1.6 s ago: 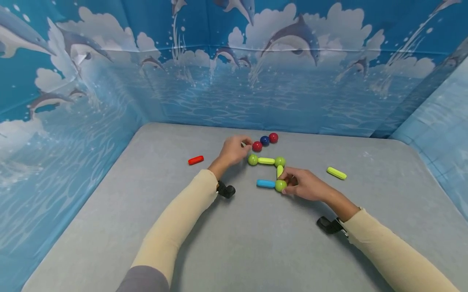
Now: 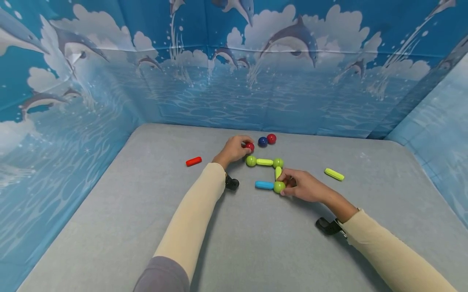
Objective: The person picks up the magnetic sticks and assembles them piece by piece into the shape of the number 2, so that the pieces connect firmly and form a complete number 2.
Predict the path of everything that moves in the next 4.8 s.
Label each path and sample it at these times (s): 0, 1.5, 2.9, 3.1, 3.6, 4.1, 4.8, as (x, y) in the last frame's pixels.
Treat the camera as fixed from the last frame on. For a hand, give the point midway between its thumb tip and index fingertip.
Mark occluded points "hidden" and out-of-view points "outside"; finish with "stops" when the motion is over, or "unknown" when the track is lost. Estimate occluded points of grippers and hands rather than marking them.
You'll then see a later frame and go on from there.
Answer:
red magnetic ball: (249, 148) (243, 177) (250, 183) stops
left hand: (260, 147) (252, 178) (259, 183) (259, 183) (259, 183) (259, 183) (246, 173)

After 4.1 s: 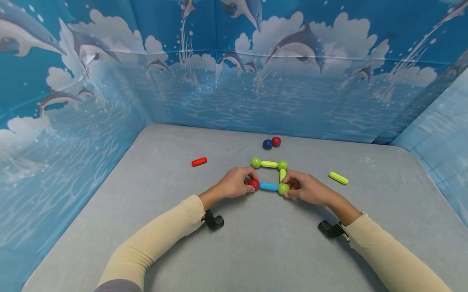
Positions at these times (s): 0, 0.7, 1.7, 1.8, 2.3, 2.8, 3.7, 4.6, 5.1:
red magnetic ball: (254, 185) (253, 185) (253, 185) (253, 185) (249, 179) (248, 176) stops
red magnetic stick: (199, 162) (199, 162) (201, 161) (201, 161) (201, 161) (201, 160) (204, 165) (234, 190) (242, 190)
left hand: (263, 185) (250, 175) (209, 162) (209, 162) (209, 162) (209, 161) (212, 164) (243, 187) (250, 187)
right hand: (291, 190) (291, 190) (290, 190) (289, 189) (286, 184) (284, 180) (257, 173) stops

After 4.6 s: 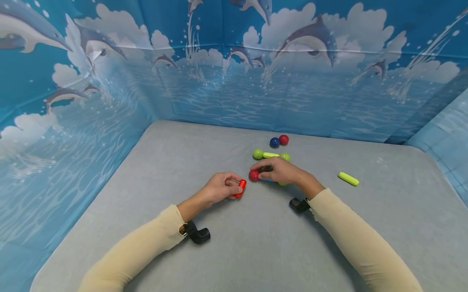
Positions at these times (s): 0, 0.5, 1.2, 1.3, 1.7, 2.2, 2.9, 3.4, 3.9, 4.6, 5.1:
red magnetic stick: (241, 189) (249, 189) stops
red magnetic ball: (284, 140) (284, 140) (284, 140) (284, 140) (284, 140) (284, 140) (284, 140) (284, 140) (284, 140) (291, 143) (304, 160)
left hand: (250, 186) (257, 186) (260, 184) (260, 184) (258, 184) (255, 179) (261, 175) stops
right hand: (262, 173) (262, 174) (262, 174) (262, 174) (261, 174) (264, 175) (284, 158) (303, 144) (293, 138) (297, 141) (309, 163)

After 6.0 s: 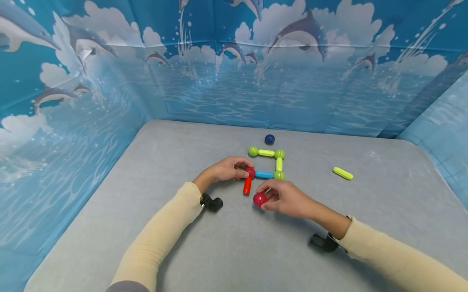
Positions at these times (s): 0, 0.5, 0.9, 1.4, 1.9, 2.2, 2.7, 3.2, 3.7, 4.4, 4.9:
red magnetic ball: (260, 200) (252, 200) (248, 200) (247, 198) stops
lime green magnetic stick: (343, 173) (343, 173) (343, 173) (343, 173) (343, 173) (343, 173) (343, 173) (343, 173) (341, 171) (340, 171) (319, 169)
left hand: (258, 171) (258, 171) (258, 171) (258, 171) (259, 170) (259, 170) (259, 167) (253, 188) (256, 196) stops
right hand: (267, 201) (261, 202) (257, 201) (255, 200) (257, 198) (271, 186) (281, 182) (343, 168) (352, 175) (349, 173) (327, 173)

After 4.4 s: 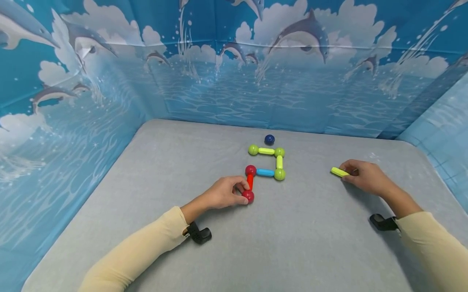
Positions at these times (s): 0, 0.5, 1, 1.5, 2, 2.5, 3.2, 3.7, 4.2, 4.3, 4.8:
lime green magnetic stick: (340, 173) (320, 172) (295, 182) (284, 187) (277, 192) (269, 197) (264, 199) stops
right hand: (349, 174) (327, 174) (303, 184) (291, 187) (285, 194) (276, 199) (270, 201) (271, 201) (271, 202) (273, 198) (290, 140)

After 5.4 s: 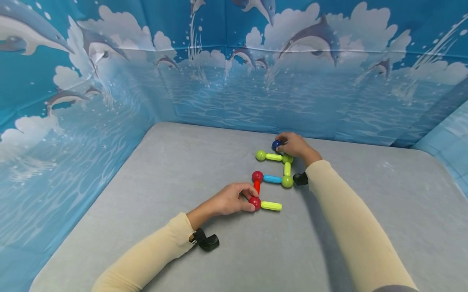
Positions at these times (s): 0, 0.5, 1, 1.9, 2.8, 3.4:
dark blue magnetic ball: (276, 146) (283, 143) (292, 145) (317, 204) (294, 209) (292, 210)
right hand: (283, 144) (288, 141) (297, 143) (321, 203) (298, 209) (295, 210)

